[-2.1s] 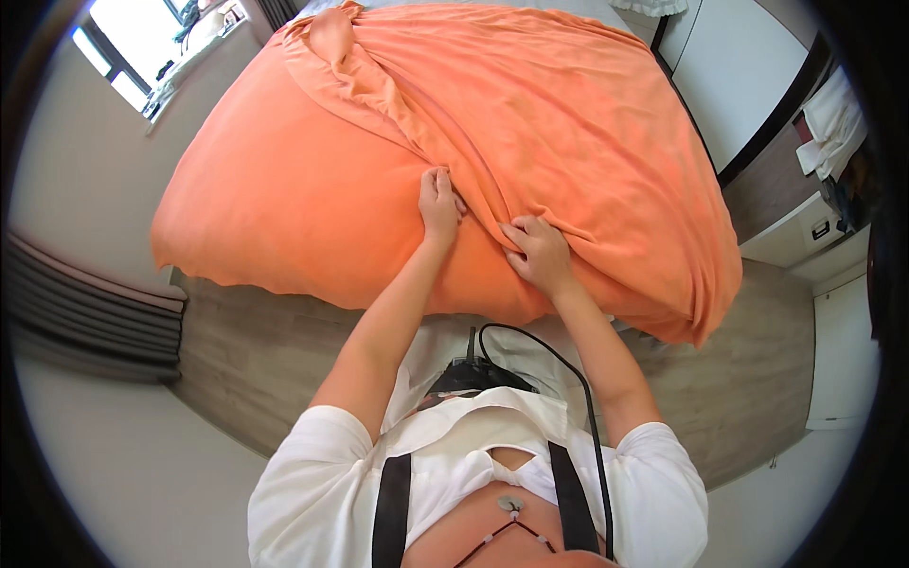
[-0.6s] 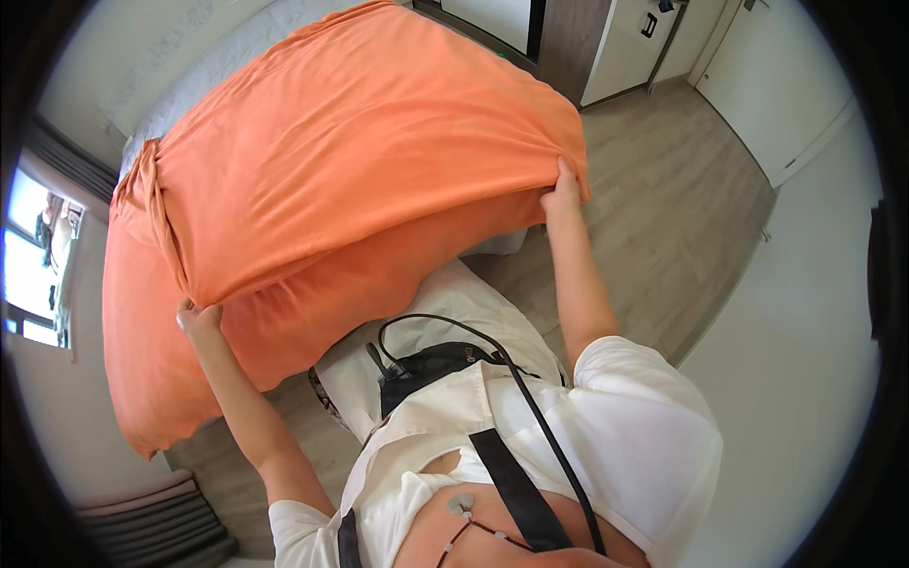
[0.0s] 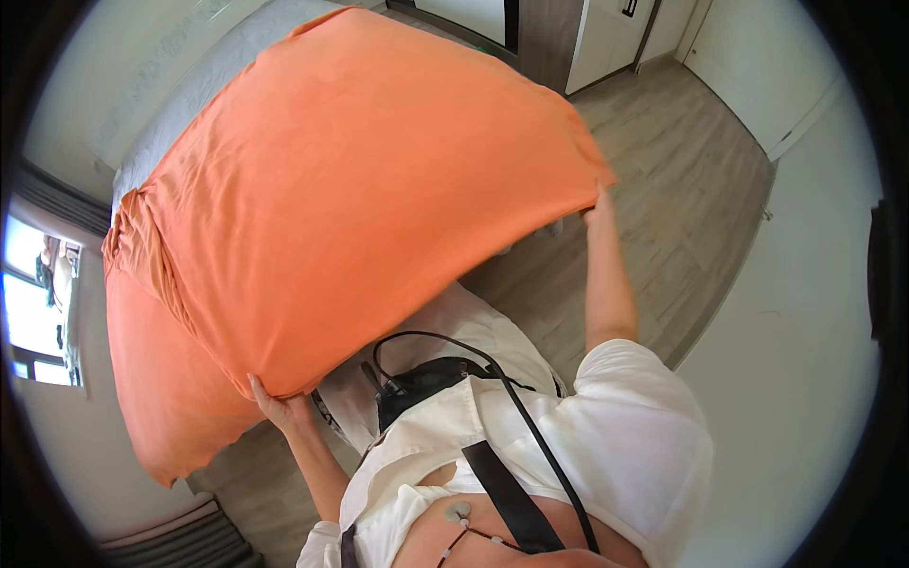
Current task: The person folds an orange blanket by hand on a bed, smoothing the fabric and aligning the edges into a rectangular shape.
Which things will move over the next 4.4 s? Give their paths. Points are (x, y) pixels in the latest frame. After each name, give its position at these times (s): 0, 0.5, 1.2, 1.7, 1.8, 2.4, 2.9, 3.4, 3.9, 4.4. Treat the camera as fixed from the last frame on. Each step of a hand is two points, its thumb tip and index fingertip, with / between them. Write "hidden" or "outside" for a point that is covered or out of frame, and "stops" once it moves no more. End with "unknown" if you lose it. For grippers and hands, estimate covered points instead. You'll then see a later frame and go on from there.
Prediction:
orange blanket: (334, 213) (315, 206) (319, 198) (299, 238) (302, 236) (281, 253) (276, 258) (278, 260) (291, 267) (293, 251)
left hand: (252, 377)/(257, 358) (248, 368)/(254, 354) (276, 391)/(267, 383) (213, 357)/(193, 363) (203, 350)/(184, 347) (154, 395)/(152, 389) (205, 427)/(207, 424) (170, 402)/(169, 409) (187, 400)/(188, 410) (211, 406)/(214, 399)
right hand: (603, 171)/(591, 170) (579, 169)/(577, 164) (566, 197)/(568, 194) (334, 248)/(318, 245) (323, 272)/(306, 270) (285, 290)/(274, 290) (294, 307)/(284, 306) (374, 299)/(375, 302) (369, 300)/(368, 304) (353, 325)/(345, 311)

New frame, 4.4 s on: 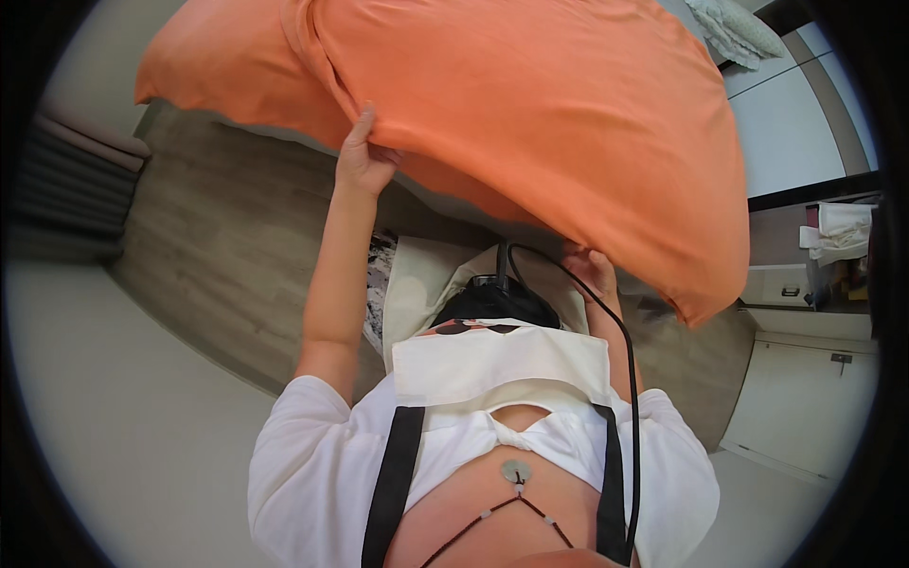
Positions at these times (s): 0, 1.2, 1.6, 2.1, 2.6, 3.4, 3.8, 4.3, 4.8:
orange blanket: (490, 99) (496, 119) (477, 86) (468, 73) (447, 75) (447, 75) (447, 75) (402, 70) (391, 68)
left hand: (369, 105)/(374, 104) (328, 149)/(332, 141) (341, 126)/(340, 122) (334, 98)/(325, 92) (368, 46)/(359, 30) (371, 74)/(362, 52) (284, 59)/(273, 58) (185, 16)/(190, 20) (206, 21)/(211, 25)
right hand: (598, 252)/(596, 233) (536, 243)/(541, 232) (540, 225)/(539, 216) (550, 204)/(547, 212) (494, 103)/(494, 79) (482, 121)/(469, 96) (472, 80)/(464, 90) outside outside

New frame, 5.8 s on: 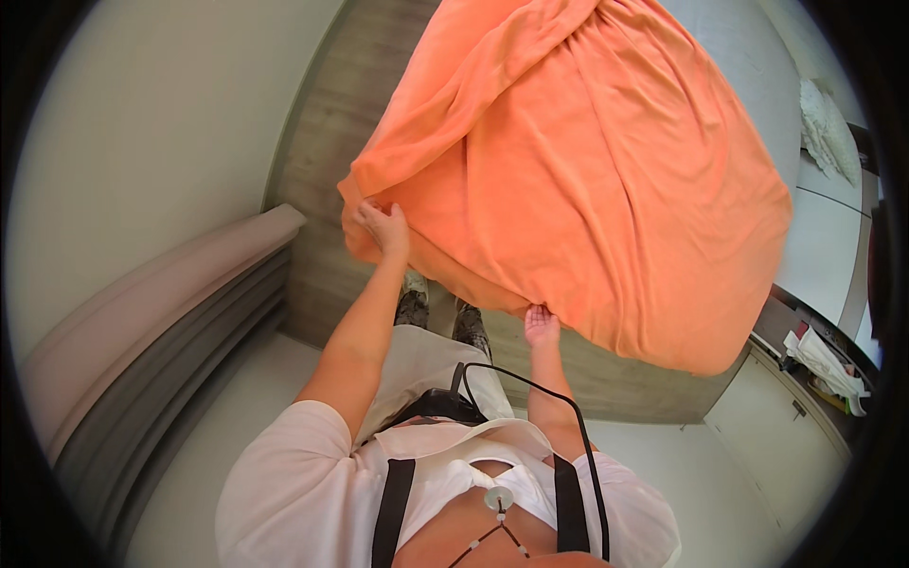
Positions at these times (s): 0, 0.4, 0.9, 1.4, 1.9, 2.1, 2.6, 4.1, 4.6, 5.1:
orange blanket: (568, 177) (571, 175) (561, 160) (570, 169) (566, 155) (565, 156) (568, 157) (534, 145) (533, 136) (552, 139)
left hand: (399, 204)/(377, 196) (381, 173)/(358, 161) (243, 148)/(252, 138) (285, 190)/(293, 183) (245, 168)/(261, 151) (302, 207)/(309, 199) (357, 192)/(366, 186) (244, 199)/(262, 179) (208, 219)/(226, 196) (250, 192)/(266, 177)
right hand: (551, 310)/(542, 306) (577, 320)/(570, 308) (586, 321)/(576, 309) (560, 330)/(552, 318) (573, 329)/(569, 321) (565, 331)/(558, 323) (567, 285)/(563, 274) (555, 316)/(557, 300) (554, 312)/(558, 301) (540, 334)/(548, 324)

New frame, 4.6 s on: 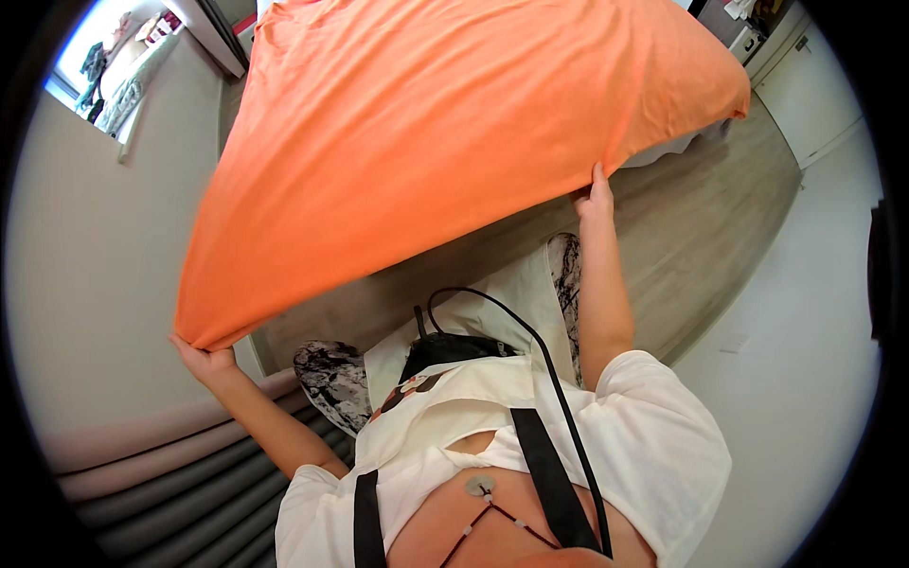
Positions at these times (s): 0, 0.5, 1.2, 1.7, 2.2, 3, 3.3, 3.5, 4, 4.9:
orange blanket: (433, 121) (450, 113) (465, 119) (465, 105) (459, 117) (471, 98) stops
left hand: (169, 336)/(181, 308) (234, 340)/(243, 319) (437, 225)/(463, 232) (535, 187)/(532, 186) (543, 199)/(539, 201) (518, 166)/(522, 146) (478, 153)/(485, 117) unknown
right hand: (598, 162)/(591, 159) (615, 186)/(611, 179) (624, 165)/(623, 161) (634, 165)/(625, 156) (656, 151)/(649, 150) (599, 158)/(598, 156) (617, 165)/(615, 163) (633, 155)/(633, 150) (604, 66)/(608, 54) (604, 76)/(601, 62)

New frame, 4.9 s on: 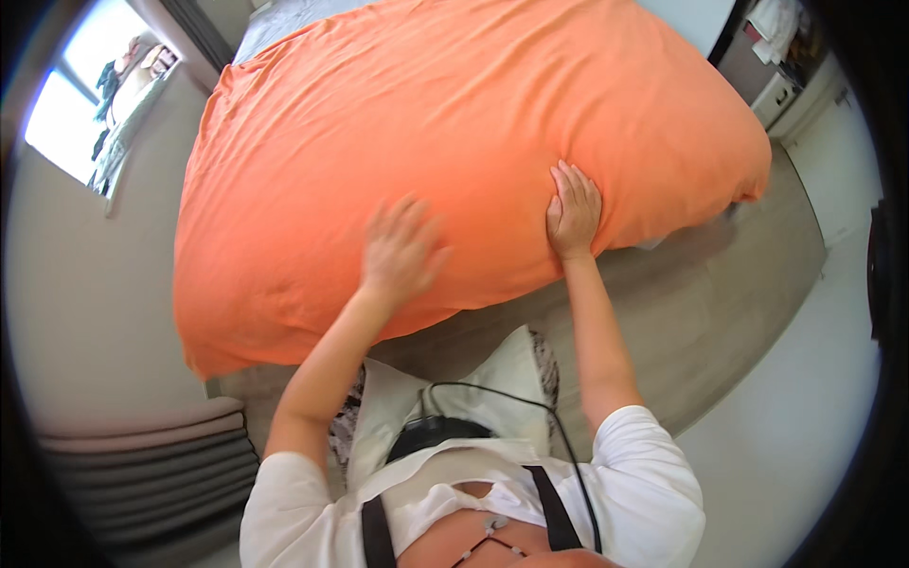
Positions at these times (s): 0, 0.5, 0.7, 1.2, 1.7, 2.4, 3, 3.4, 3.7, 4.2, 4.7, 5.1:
orange blanket: (447, 156) (447, 156) (447, 156) (447, 156) (447, 156) (447, 156) (447, 156) (464, 162) (466, 160) (462, 160) (461, 154) (469, 166)
left hand: (445, 249)/(436, 220) (514, 241)/(512, 193) (505, 241)/(501, 200) (491, 227)/(489, 194) (485, 221)/(483, 192) unknown
right hand: (560, 194)/(560, 169) (583, 170)/(588, 166) (581, 171)/(583, 170) (668, 133)/(668, 127) (646, 114)/(648, 106) (627, 100)/(628, 99) (651, 239)/(646, 237) (649, 225)/(639, 223) (655, 210)/(641, 208) (653, 211)/(639, 204) (659, 224)/(640, 214) (687, 244)/(677, 234)

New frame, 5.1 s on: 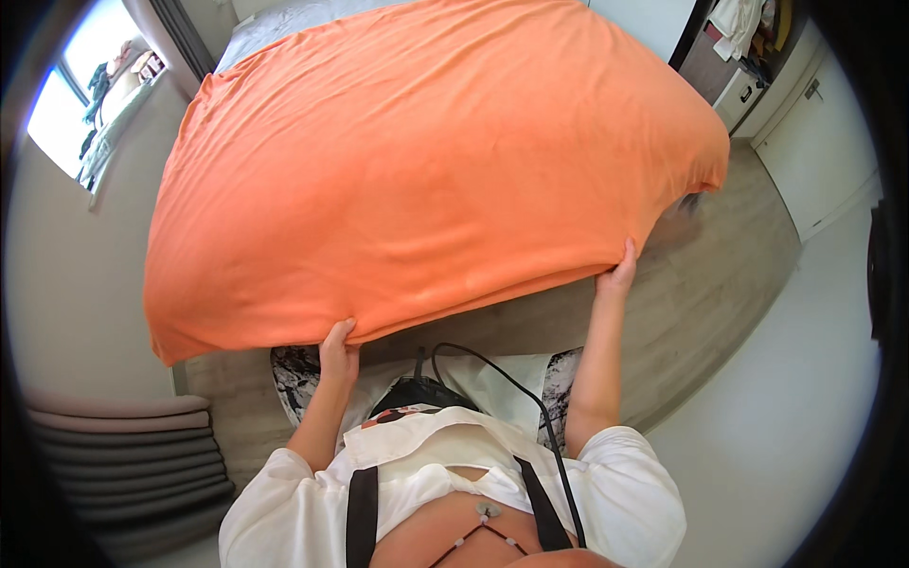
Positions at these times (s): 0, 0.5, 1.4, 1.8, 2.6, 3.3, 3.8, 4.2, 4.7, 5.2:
orange blanket: (419, 170) (424, 165) (458, 156) (487, 150) (467, 153) (378, 161) (426, 184) stops
left hand: (348, 321)/(347, 313) (349, 306)/(359, 297) (482, 294)/(494, 297) (535, 219)/(542, 222) (525, 246)/(532, 249) (340, 202)/(324, 175) (368, 218)/(357, 187) (394, 218)/(396, 199) (426, 151)/(425, 138) (502, 145)/(493, 129)
right hand: (627, 237)/(618, 229) (635, 243)/(633, 234) (623, 230)/(626, 226) (612, 234)/(612, 230) (640, 224)/(634, 221) (665, 237)/(667, 240) (470, 163)/(479, 142) (463, 157)/(469, 136) (526, 137)/(525, 116) (646, 128)/(648, 117)

